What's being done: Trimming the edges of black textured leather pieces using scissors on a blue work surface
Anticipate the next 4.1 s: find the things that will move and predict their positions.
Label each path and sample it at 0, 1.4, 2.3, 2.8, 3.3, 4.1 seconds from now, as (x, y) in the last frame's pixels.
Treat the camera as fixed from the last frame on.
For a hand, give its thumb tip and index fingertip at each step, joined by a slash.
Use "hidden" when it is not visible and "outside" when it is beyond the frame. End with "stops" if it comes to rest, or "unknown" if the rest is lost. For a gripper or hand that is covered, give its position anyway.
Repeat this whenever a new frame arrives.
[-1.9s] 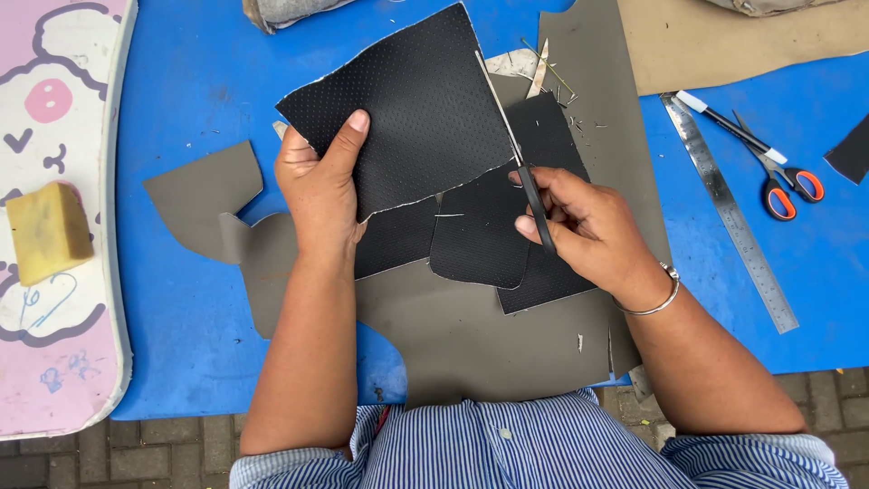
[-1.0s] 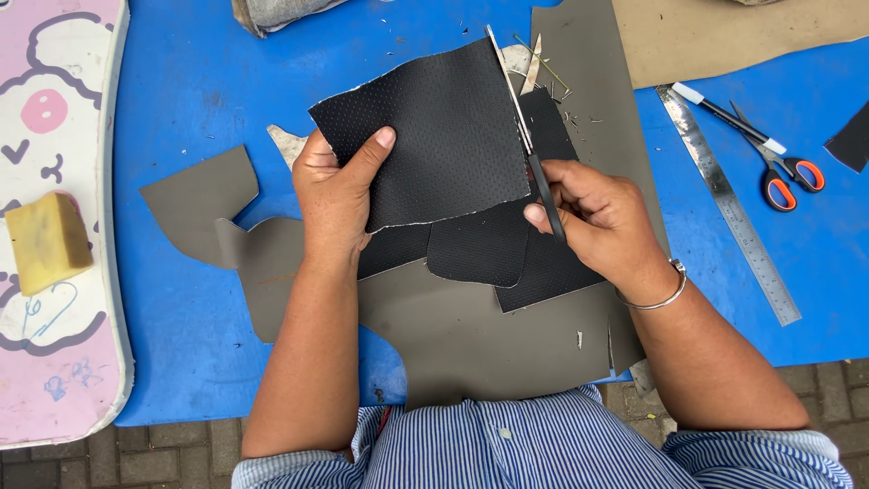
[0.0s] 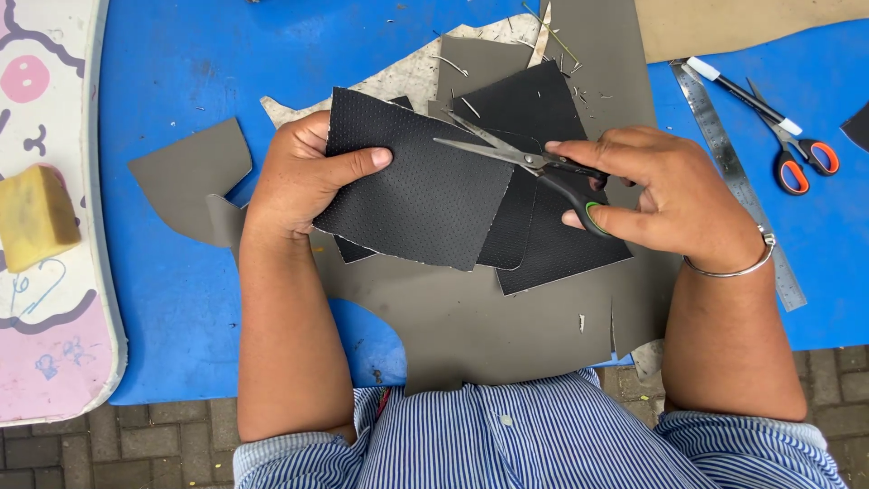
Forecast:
black perforated leather piece: (414, 183) (454, 227) (464, 237) (503, 185) (450, 179) (451, 207)
scissors with black and green handles: (535, 162) (514, 181) (510, 174) (614, 94) (550, 125) (523, 176)
left hand: (388, 156)/(382, 131) (437, 194)/(444, 166) (449, 204)/(455, 180) (402, 119)/(470, 130) (425, 137)/(416, 127) (439, 172)/(433, 156)
right hand: (577, 215)/(553, 150) (569, 218)/(535, 169) (559, 205)/(538, 167) (542, 153)/(562, 108) (531, 203)/(530, 125) (571, 213)/(550, 157)

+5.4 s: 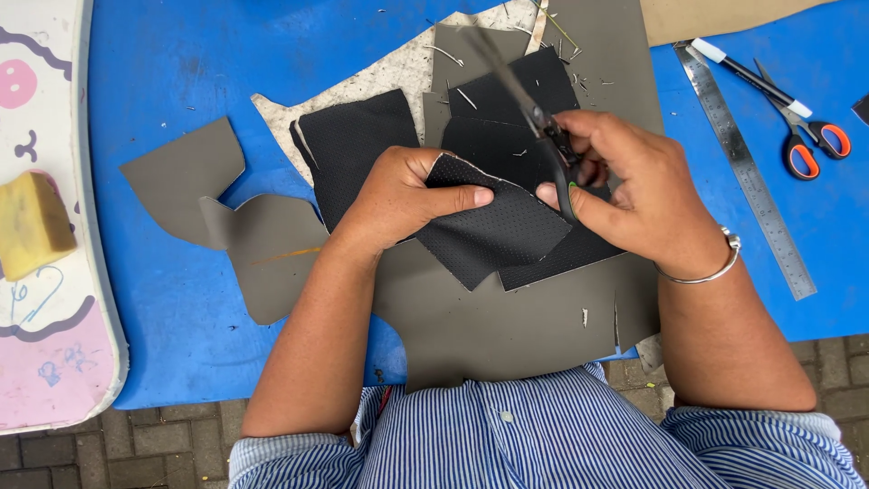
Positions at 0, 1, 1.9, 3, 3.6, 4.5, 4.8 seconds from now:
black perforated leather piece: (492, 224) (448, 129) (436, 144) (460, 181) (478, 198) (492, 139) (475, 176)
scissors with black and green handles: (538, 120) (561, 79) (558, 132) (536, 146) (524, 146) (582, 104) (562, 123)
left hand: (488, 198)/(491, 176) (402, 111)/(399, 102) (391, 116)/(383, 123) (429, 145)/(421, 149) (453, 164)/(446, 165) (449, 128)/(456, 116) (438, 125)/(401, 159)
right hand: (544, 191)/(554, 124) (563, 163)/(577, 77) (603, 177)/(599, 128) (570, 199)/(564, 146) (560, 193)/(554, 148) (512, 170)/(537, 104) (505, 190)/(515, 129)

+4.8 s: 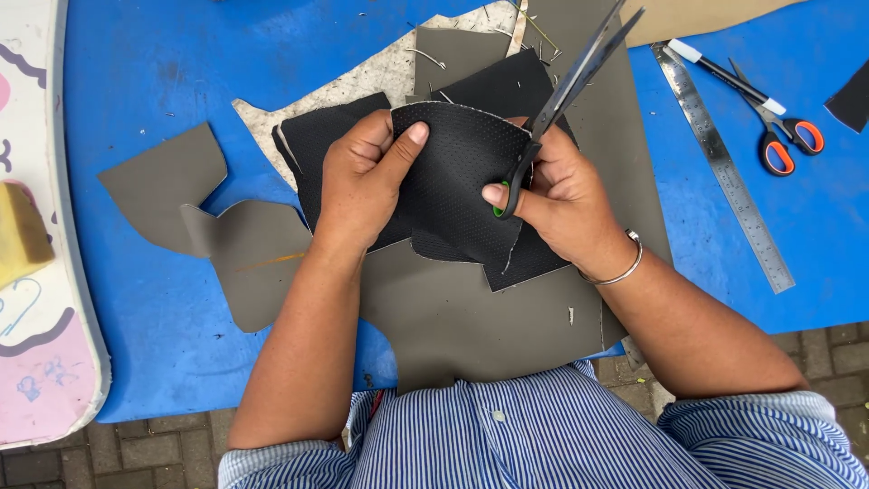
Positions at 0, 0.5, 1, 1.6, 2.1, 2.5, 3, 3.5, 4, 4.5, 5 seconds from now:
black perforated leather piece: (459, 179) (412, 176) (419, 185) (420, 186) (423, 192) (426, 194) (429, 194) (430, 197) (432, 202) (454, 220) (437, 202)
scissors with black and green handles: (543, 125) (527, 128) (526, 133) (524, 136) (520, 143) (521, 141) (517, 140) (518, 147) (513, 147) (505, 152) (512, 147)
left hand: (421, 129)/(384, 163) (371, 107)/(369, 132) (376, 113)/(375, 131) (370, 111)/(369, 136) (381, 117)/(378, 137) (381, 117)/(376, 141) (389, 121)/(394, 120) (391, 124)/(395, 122) (403, 128)/(406, 132) (433, 147)/(438, 140) (412, 125)/(368, 159)
right hand: (488, 192)/(497, 132) (568, 189)/(559, 116) (579, 176)/(562, 118) (576, 177)/(562, 123) (570, 189)/(553, 126) (584, 170)/(556, 129) (577, 180)/(555, 122) (566, 194)/(551, 125) (564, 186)/(547, 130) (562, 184)/(538, 135) (555, 207)/(538, 143)

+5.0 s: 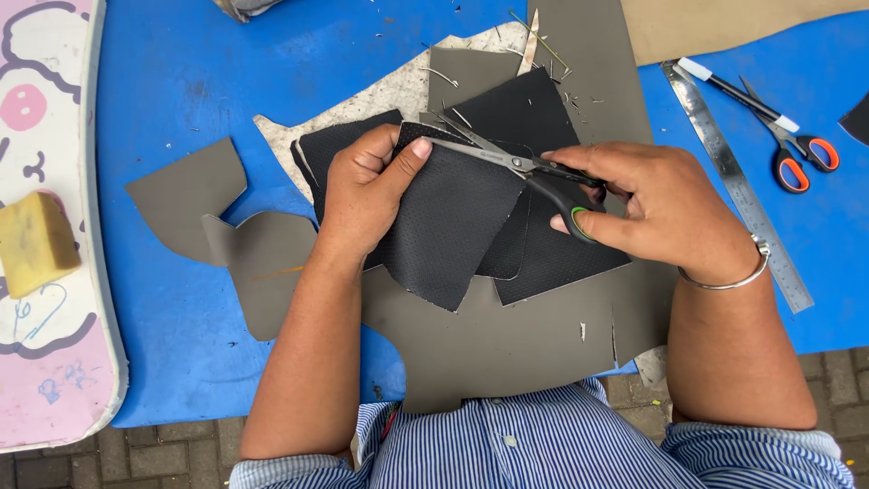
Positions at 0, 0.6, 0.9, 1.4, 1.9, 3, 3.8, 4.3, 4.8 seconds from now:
black perforated leather piece: (448, 217) (462, 230) (481, 250) (460, 137) (451, 115) (398, 121) (386, 121) (389, 122) (411, 140)
scissors with black and green handles: (523, 164) (510, 166) (553, 131) (612, 118) (577, 126) (474, 195) (476, 162) (476, 162) (487, 154)
left hand: (426, 143)/(382, 175) (446, 155)/(425, 181) (484, 174)/(484, 184) (464, 227)/(460, 141) (471, 160)/(446, 124) (399, 154)/(371, 120) (389, 134)/(360, 109) (390, 140)/(365, 106) (415, 151)/(392, 124)
right hand: (565, 224)/(548, 161) (553, 213)/(537, 161) (531, 207)/(534, 130) (523, 154)/(549, 119) (498, 176)/(532, 125) (473, 228)/(463, 195) (476, 217)/(471, 187) (475, 220)/(475, 195) (482, 211)/(480, 184)

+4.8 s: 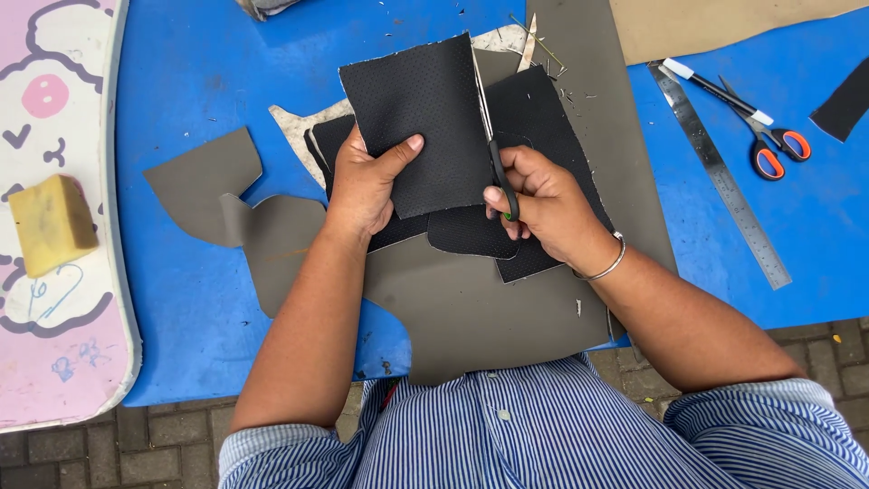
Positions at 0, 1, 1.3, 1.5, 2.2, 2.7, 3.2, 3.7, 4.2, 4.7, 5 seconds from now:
black perforated leather piece: (421, 125) (417, 170) (417, 172) (420, 173) (440, 203) (472, 255) (454, 137) (375, 99) (371, 95) (393, 107) (405, 111)
scissors with black and green handles: (490, 139) (502, 130) (512, 147) (513, 149) (492, 162) (524, 123) (573, 101) (489, 137) (478, 153) (489, 151) (493, 142)
left hand: (425, 135)/(404, 110) (393, 139)/(391, 144) (390, 150)/(390, 158) (393, 152)/(397, 146) (425, 174)/(431, 149) (464, 187)/(483, 182) (446, 144)/(437, 122) (380, 121)/(350, 83) (368, 105)/(344, 92) (387, 111)/(365, 100) (400, 117)/(378, 104)
right hand: (486, 191)/(484, 167) (528, 191)/(525, 135) (545, 201)/(529, 141) (547, 189)/(534, 145) (524, 195)/(513, 153) (502, 191)/(503, 142) (509, 158)/(536, 111) (501, 180)/(486, 164) (494, 207)/(477, 183) (498, 202)/(484, 179) (504, 197)/(492, 174)

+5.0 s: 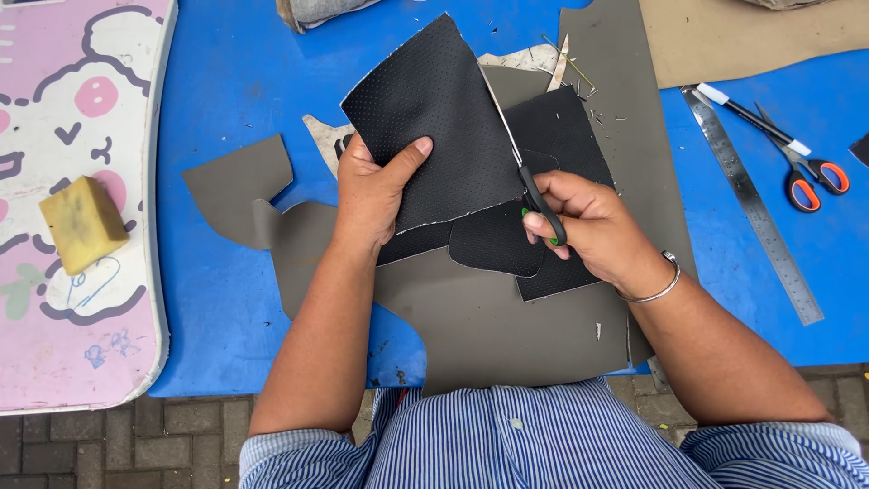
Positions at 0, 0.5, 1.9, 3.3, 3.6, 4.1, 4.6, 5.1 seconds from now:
black perforated leather piece: (434, 129) (455, 142) (450, 186) (508, 223) (523, 140) (408, 111) (407, 119) (416, 123)
scissors with black and green handles: (520, 163) (532, 152) (539, 174) (595, 123) (651, 121) (523, 155) stops
left hand: (430, 135)/(409, 122) (448, 149)/(429, 130) (425, 150)/(417, 163) (437, 147)/(498, 158) (521, 203)/(514, 153) (399, 112)/(374, 94) (400, 116)/(380, 100) (411, 121)/(383, 100)
right hand: (528, 218)/(517, 194) (534, 207)/(524, 185) (570, 225)/(560, 170) (545, 189)/(561, 138) (567, 155)/(594, 124) (537, 219)/(540, 167) (542, 219)/(544, 168) (534, 217)/(534, 178)

